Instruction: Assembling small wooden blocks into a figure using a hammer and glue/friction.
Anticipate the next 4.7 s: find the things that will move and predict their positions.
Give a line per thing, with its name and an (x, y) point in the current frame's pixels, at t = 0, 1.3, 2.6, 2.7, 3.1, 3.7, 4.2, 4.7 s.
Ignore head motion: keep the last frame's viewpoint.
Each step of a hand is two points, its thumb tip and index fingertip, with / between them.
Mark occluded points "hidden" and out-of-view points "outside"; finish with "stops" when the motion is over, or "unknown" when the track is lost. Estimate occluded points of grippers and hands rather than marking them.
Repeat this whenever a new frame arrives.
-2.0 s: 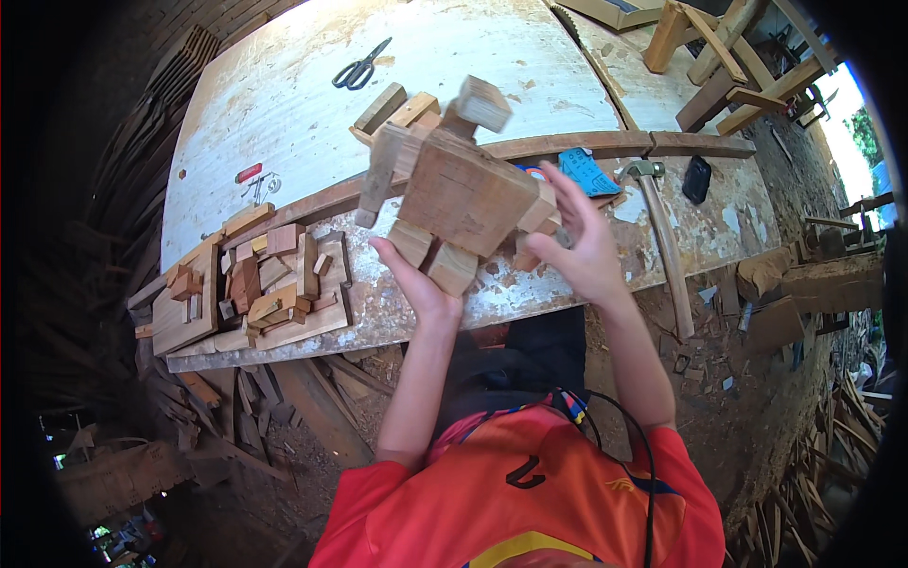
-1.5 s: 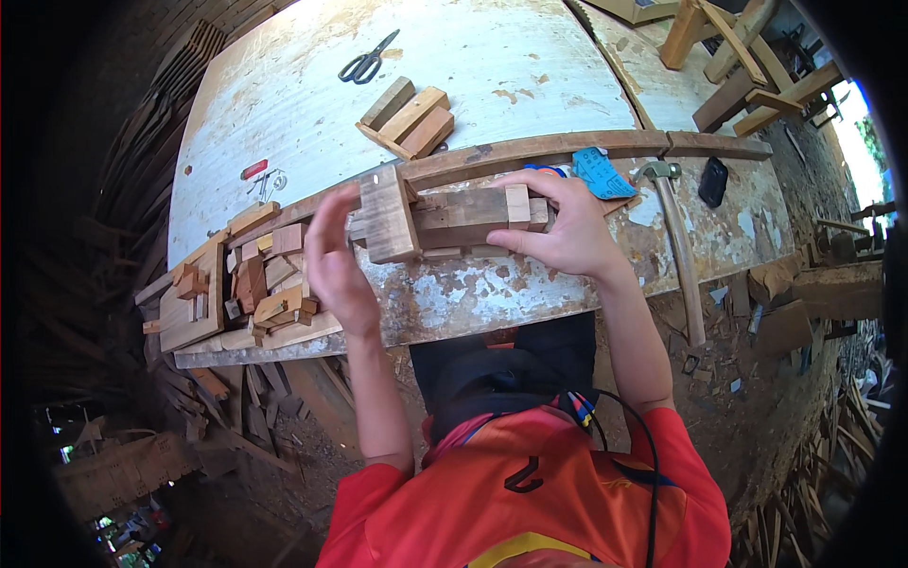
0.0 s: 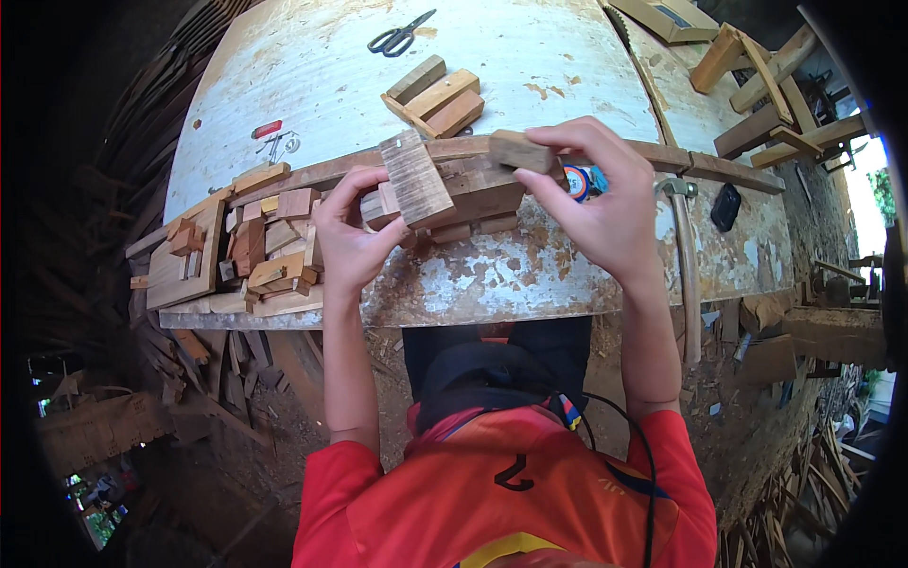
small brown rectangular wood block: (519, 152) (472, 173) (489, 149) (513, 114) (440, 114) (471, 161) (473, 165) (468, 160)
left hand: (407, 214)/(393, 175) (428, 214)/(406, 143) (418, 184)/(413, 140) (416, 184)/(413, 141) (364, 188)/(383, 103) (384, 218)/(375, 184) (397, 182)/(403, 158) (399, 178)/(398, 142)
right hand: (533, 171)/(537, 136) (488, 188)/(471, 153) (506, 168)/(504, 137) (521, 145)/(518, 120) (465, 135)/(464, 110) (490, 182)/(498, 153) (488, 191)/(492, 158) (484, 178)/(469, 160)

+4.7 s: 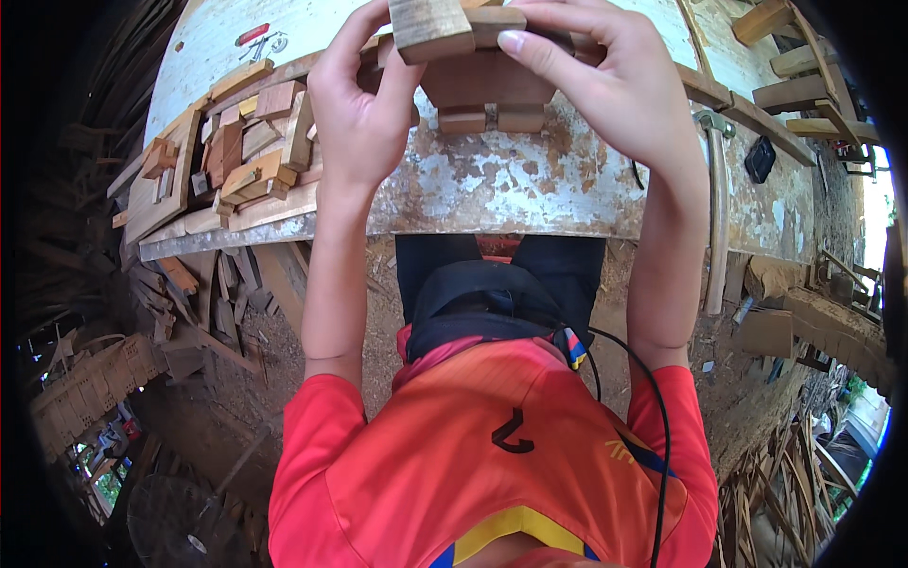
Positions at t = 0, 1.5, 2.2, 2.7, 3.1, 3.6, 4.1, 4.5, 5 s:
wooden block figure: (485, 74) (488, 75) (489, 72) (499, 73) (505, 71) (499, 73) (504, 62) (504, 66) (514, 62)
small brown rectangular wood block: (494, 23) (500, 28) (503, 28) (491, 35) (496, 36) (505, 37) (510, 28) (516, 31) (525, 28)
claw hammer with wooden handle: (718, 206) (718, 206) (718, 206) (718, 206) (724, 201) (795, 214) (767, 182) (842, 221) (698, 183)
left hand: (400, 44)/(403, 9) (440, 51)/(431, 25) (440, 51)/(439, 24) (446, 56)/(429, 27) (452, 59)/(435, 30) (449, 60)/(439, 30) (460, 56)/(441, 31) (463, 61)/(445, 35) (482, 60)/(456, 33)
right hand: (514, 43)/(495, 26) (519, 49)/(513, 21) (517, 53)/(513, 21) (727, 198)/(746, 197) (713, 222)/(726, 228) (796, 252)/(771, 172) (789, 256)/(680, 82) (813, 350)/(720, 140) (758, 289)/(662, 132)

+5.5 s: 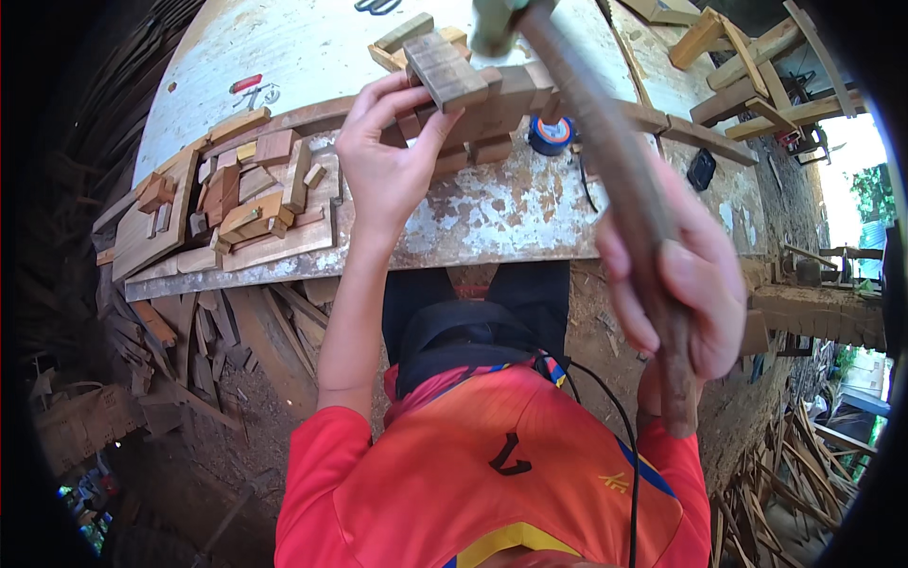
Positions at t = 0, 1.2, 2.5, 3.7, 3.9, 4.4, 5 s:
wooden block figure: (480, 108) (474, 104) (485, 101) stops
claw hammer with wooden handle: (629, 177) (608, 171) (646, 183) (605, 168) (607, 168) (715, 154) (628, 180)
left hand: (453, 108)/(433, 87) (454, 101)/(430, 65) (470, 96)/(444, 67) (463, 93)/(419, 12) (451, 90)/(418, 14) (435, 82)/(412, 11) (448, 88)/(431, 20)
right hand: (674, 217)/(599, 149) (628, 199)/(589, 123) (671, 169)/(589, 120) (612, 186)/(574, 123) (615, 187)/(577, 123) (747, 194)/(641, 111) (661, 191)/(592, 117)

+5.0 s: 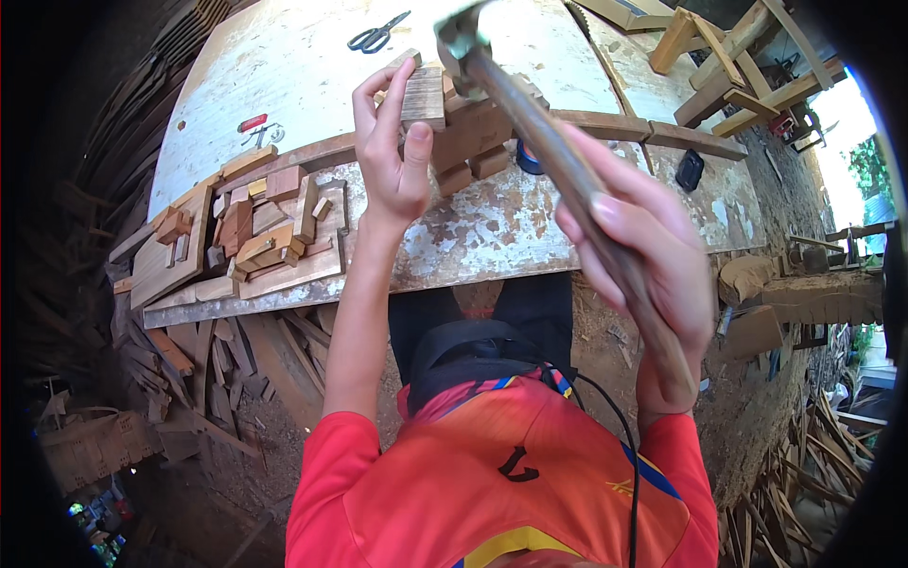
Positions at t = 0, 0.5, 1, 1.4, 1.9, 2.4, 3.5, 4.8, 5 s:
wooden block figure: (465, 128) (474, 123) (472, 123) (472, 117) (477, 104) (471, 115) (461, 124) (468, 117) (470, 116)
small brown rectangular wood block: (463, 104) (473, 100) (471, 98) (467, 96) (467, 91) (475, 102) (489, 100) (475, 100) (476, 99)
claw hammer with wooden handle: (579, 185) (655, 163) (575, 176) (665, 193) (649, 202) stops
left hand: (426, 122)/(408, 60) (433, 120)/(418, 59) (438, 124)/(411, 61) (412, 116)/(402, 57) (408, 125)/(393, 66) (460, 141)/(408, 70) (437, 109)/(421, 67) (456, 137)/(426, 52) (451, 132)/(421, 49)
right hand: (614, 190)/(556, 132) (704, 209)/(593, 122) (631, 196)/(567, 145) (652, 202)/(666, 172) (642, 194)/(656, 164) (495, 136)/(503, 82) (503, 131)/(514, 85) stops

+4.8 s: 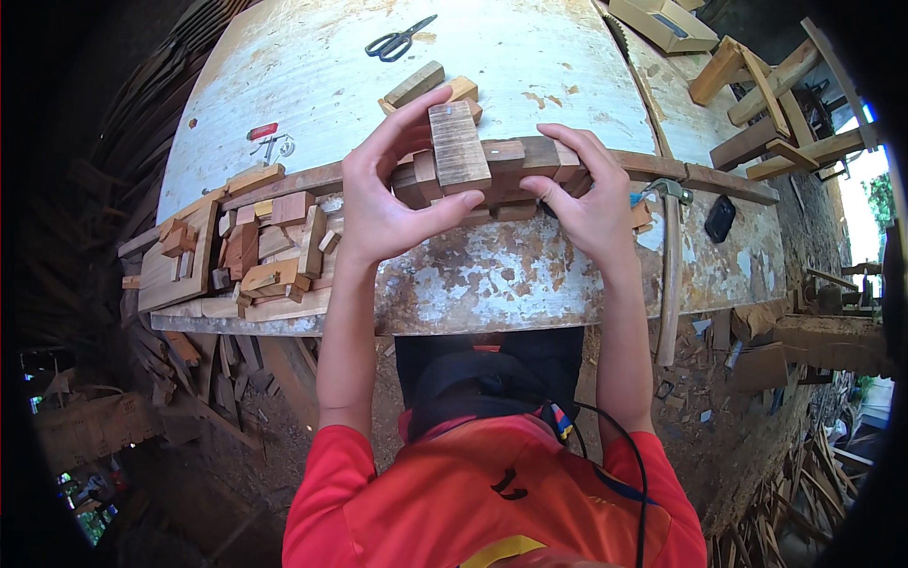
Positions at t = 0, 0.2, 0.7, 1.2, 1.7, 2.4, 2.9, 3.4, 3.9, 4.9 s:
wooden block figure: (492, 175) (495, 174) (493, 173) (493, 176) (492, 176) (492, 176) (492, 176) (492, 176) (492, 176) (474, 168)
small brown rectangular wood block: (502, 153) (503, 153) (503, 152) (506, 156) (509, 152) (509, 152) (509, 152) (509, 152) (509, 152) (461, 137)
tiny pale wood block: (329, 241) (329, 241) (329, 241) (329, 241) (330, 240) (331, 239) (366, 250) (523, 258) (566, 242) (559, 200)
left hand: (477, 197)/(448, 89) (472, 193)/(443, 85) (437, 213)/(424, 173) (429, 235)/(418, 207) (338, 245)/(332, 221) (332, 249)/(319, 234) (365, 263)/(364, 261) (514, 279)/(514, 272) (556, 275)/(560, 252) (411, 183)/(412, 180)
right hand: (527, 185)/(543, 130) (525, 184)/(546, 125) (553, 197)/(569, 149) (566, 213)/(566, 186) (591, 229)/(591, 220) (578, 252)/(583, 250) (577, 254)/(582, 252) (531, 292)/(537, 268) (564, 255)/(569, 233) (570, 205)/(563, 189)

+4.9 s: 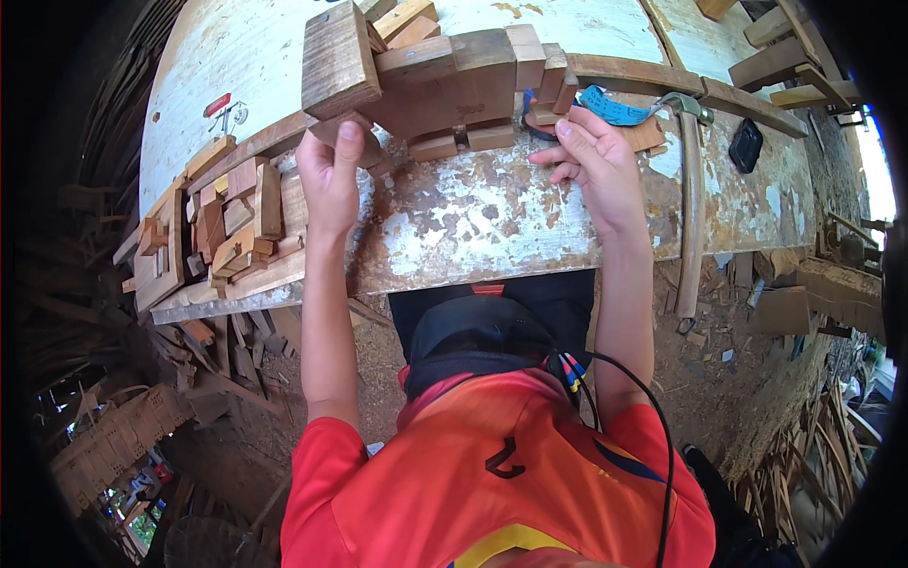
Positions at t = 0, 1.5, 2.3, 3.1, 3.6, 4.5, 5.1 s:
wooden block figure: (437, 94) (433, 143) (417, 154) (409, 156) stops
small brown rectangular wood block: (414, 61) (403, 98) (391, 106) (383, 106) stops
tiny pale wood block: (546, 119) (534, 152) (521, 181) hidden hidden (531, 183) (534, 183)
left hand: (350, 124)/(360, 120) (383, 150)/(386, 156) (374, 158)/(375, 162) (491, 183)/(484, 99) (488, 147)/(482, 98) (499, 200)/(520, 128) (524, 203)/(523, 174)
right hand: (558, 123)/(551, 106) (538, 162)/(548, 157) (528, 188)/(532, 174) (531, 185)/(522, 178) (497, 207)/(503, 176) (540, 199)/(548, 174) (538, 204)/(536, 207)

